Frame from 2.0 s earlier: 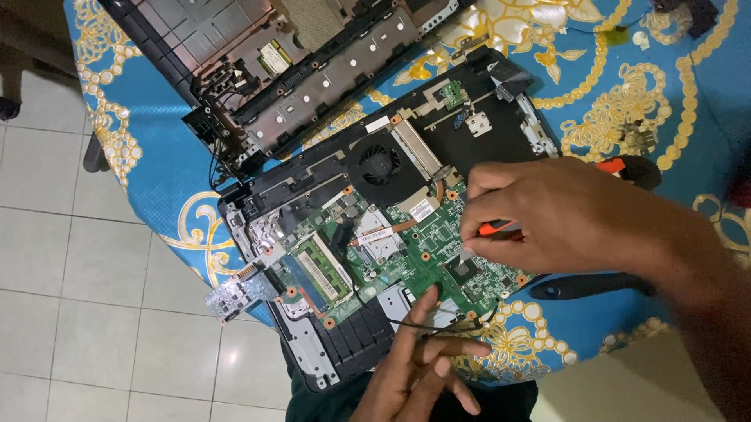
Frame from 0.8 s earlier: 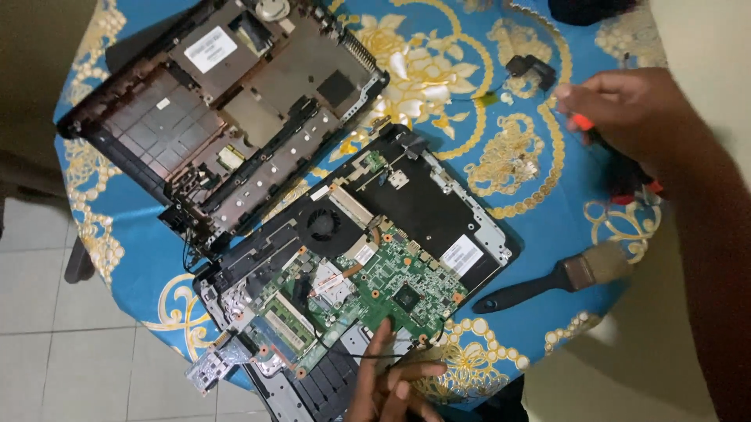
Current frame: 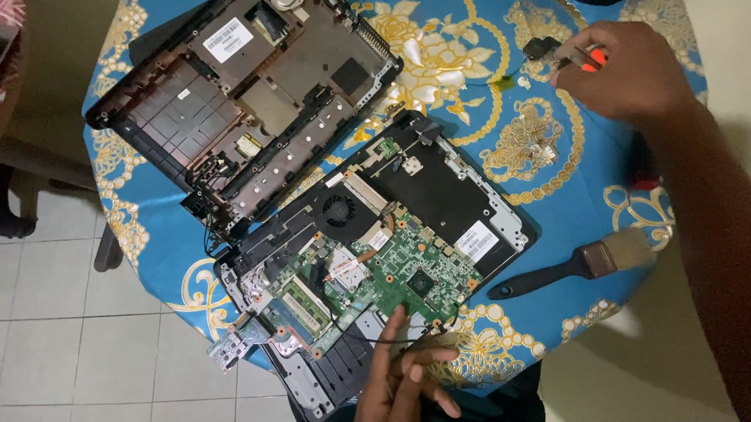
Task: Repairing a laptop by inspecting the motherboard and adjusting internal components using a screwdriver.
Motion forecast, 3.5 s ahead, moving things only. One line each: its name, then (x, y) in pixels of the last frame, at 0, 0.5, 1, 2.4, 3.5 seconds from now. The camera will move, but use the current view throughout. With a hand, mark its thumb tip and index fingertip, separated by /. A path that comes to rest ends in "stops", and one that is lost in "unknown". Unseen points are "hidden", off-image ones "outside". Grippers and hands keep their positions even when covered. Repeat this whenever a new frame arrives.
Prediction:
orange and black screwdriver: (600, 60) (572, 64) (573, 76) (579, 70) (578, 78)
right hand: (554, 77)/(566, 60) (540, 71)/(541, 68) (532, 89)/(529, 86) (535, 81)/(558, 84) (543, 93)/(555, 92)

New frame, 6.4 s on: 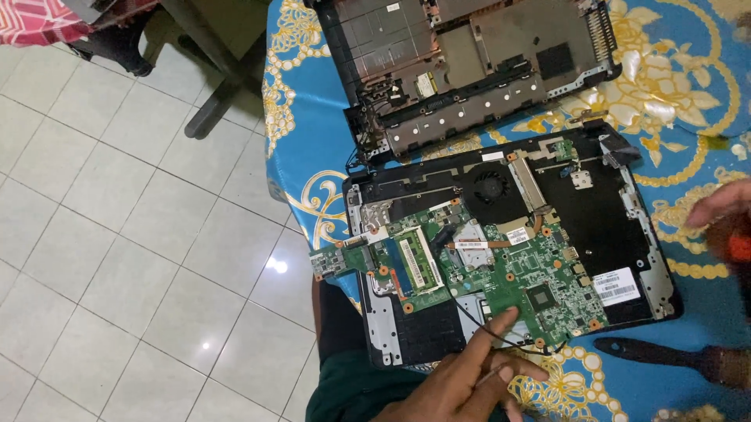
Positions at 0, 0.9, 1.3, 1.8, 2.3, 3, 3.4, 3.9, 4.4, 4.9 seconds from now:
left hand: (507, 370)/(509, 306) (520, 361)/(515, 309) (522, 362)/(514, 309) stops

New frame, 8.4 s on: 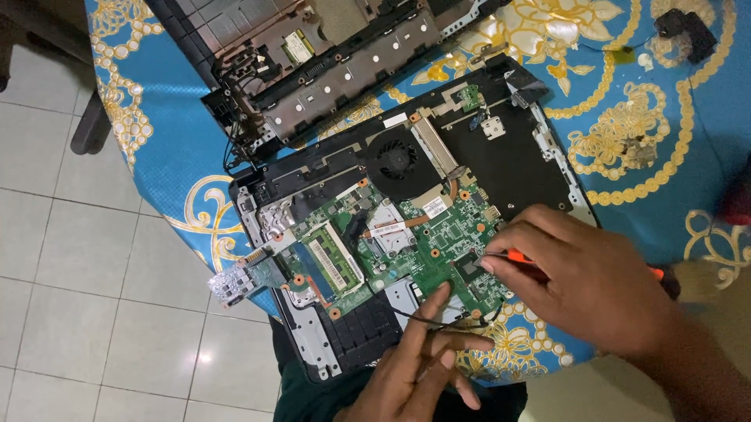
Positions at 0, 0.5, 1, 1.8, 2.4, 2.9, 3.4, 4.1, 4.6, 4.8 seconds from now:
orange and black screwdriver: (534, 264) (533, 265) (535, 266) (539, 263) (537, 270) (533, 276) (532, 278) stops

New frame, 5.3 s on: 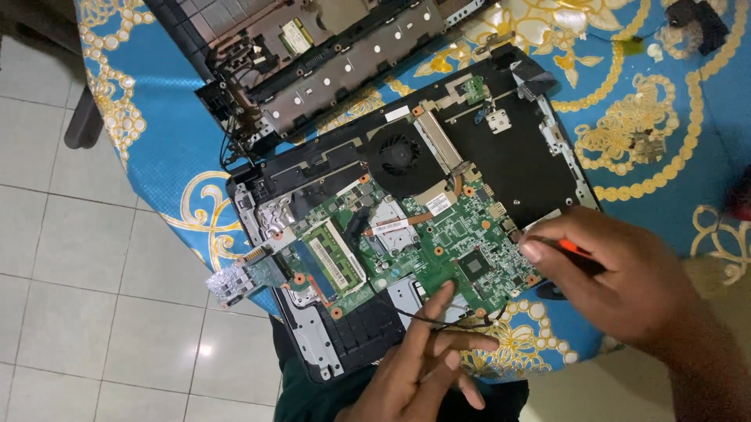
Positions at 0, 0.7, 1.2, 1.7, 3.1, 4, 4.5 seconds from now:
orange and black screwdriver: (583, 256) (711, 243) (694, 309) (624, 304) (572, 274) stops
left hand: (457, 349)/(445, 283) (448, 344)/(433, 286) (440, 345)/(438, 303) (444, 345)/(441, 305) (456, 339)/(453, 296) stops
right hand: (533, 252)/(527, 250) (646, 230)/(657, 244) (740, 239)/(697, 257) (625, 247)/(597, 249) (537, 268)/(532, 257) stops

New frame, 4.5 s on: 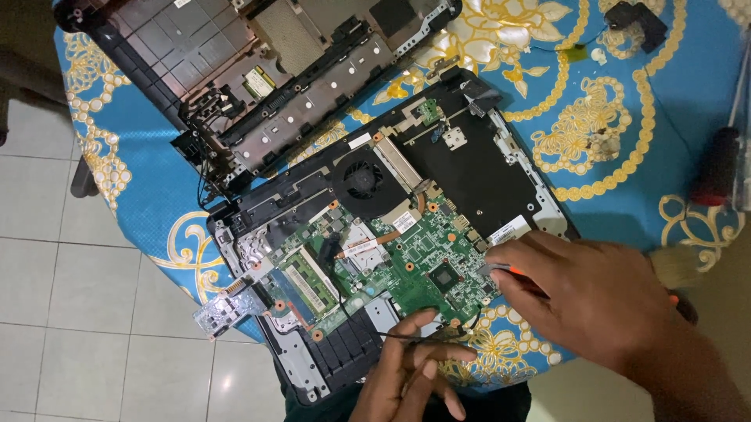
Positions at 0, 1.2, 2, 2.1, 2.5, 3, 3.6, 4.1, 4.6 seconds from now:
orange and black screwdriver: (532, 278) (533, 280) (673, 298) stops

